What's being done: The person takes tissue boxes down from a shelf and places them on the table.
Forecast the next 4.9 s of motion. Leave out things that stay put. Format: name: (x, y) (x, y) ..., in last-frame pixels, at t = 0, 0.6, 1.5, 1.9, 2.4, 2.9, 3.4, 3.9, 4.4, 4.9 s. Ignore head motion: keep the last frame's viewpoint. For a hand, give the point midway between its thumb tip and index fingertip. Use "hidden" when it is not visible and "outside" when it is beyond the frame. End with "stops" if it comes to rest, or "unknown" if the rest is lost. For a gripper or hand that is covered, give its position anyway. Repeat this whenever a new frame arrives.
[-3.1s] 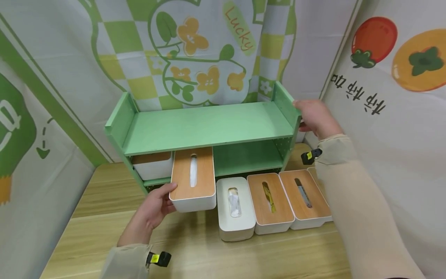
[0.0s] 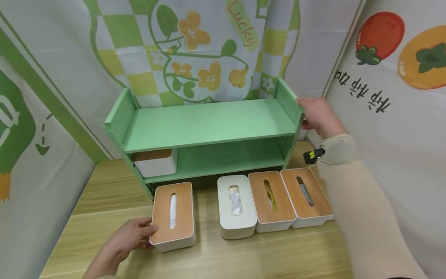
white tissue box with wooden lid: (174, 215) (187, 212) (200, 207) stops
left hand: (153, 221) (167, 217) (181, 213) (181, 213) (182, 215) (182, 215) (178, 206) (170, 189) (167, 169) (167, 168)

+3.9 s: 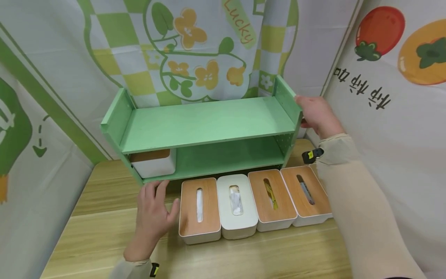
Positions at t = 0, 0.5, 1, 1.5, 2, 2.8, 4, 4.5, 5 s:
left hand: (168, 189) (165, 170) (165, 168) (169, 168) (169, 169) (169, 175) unknown

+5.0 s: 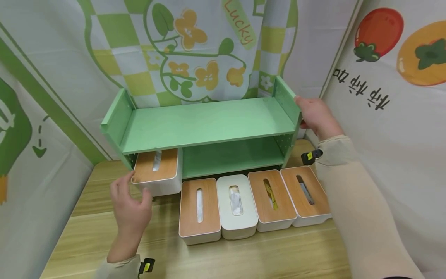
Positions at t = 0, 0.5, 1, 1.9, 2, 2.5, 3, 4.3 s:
white tissue box with wooden lid: (157, 168) (157, 168) (157, 171) (157, 175) (157, 177) (155, 181) (149, 192) (146, 219)
left hand: (137, 179) (135, 176) (133, 177) (135, 176) (135, 177) (133, 184) (127, 195) (125, 224)

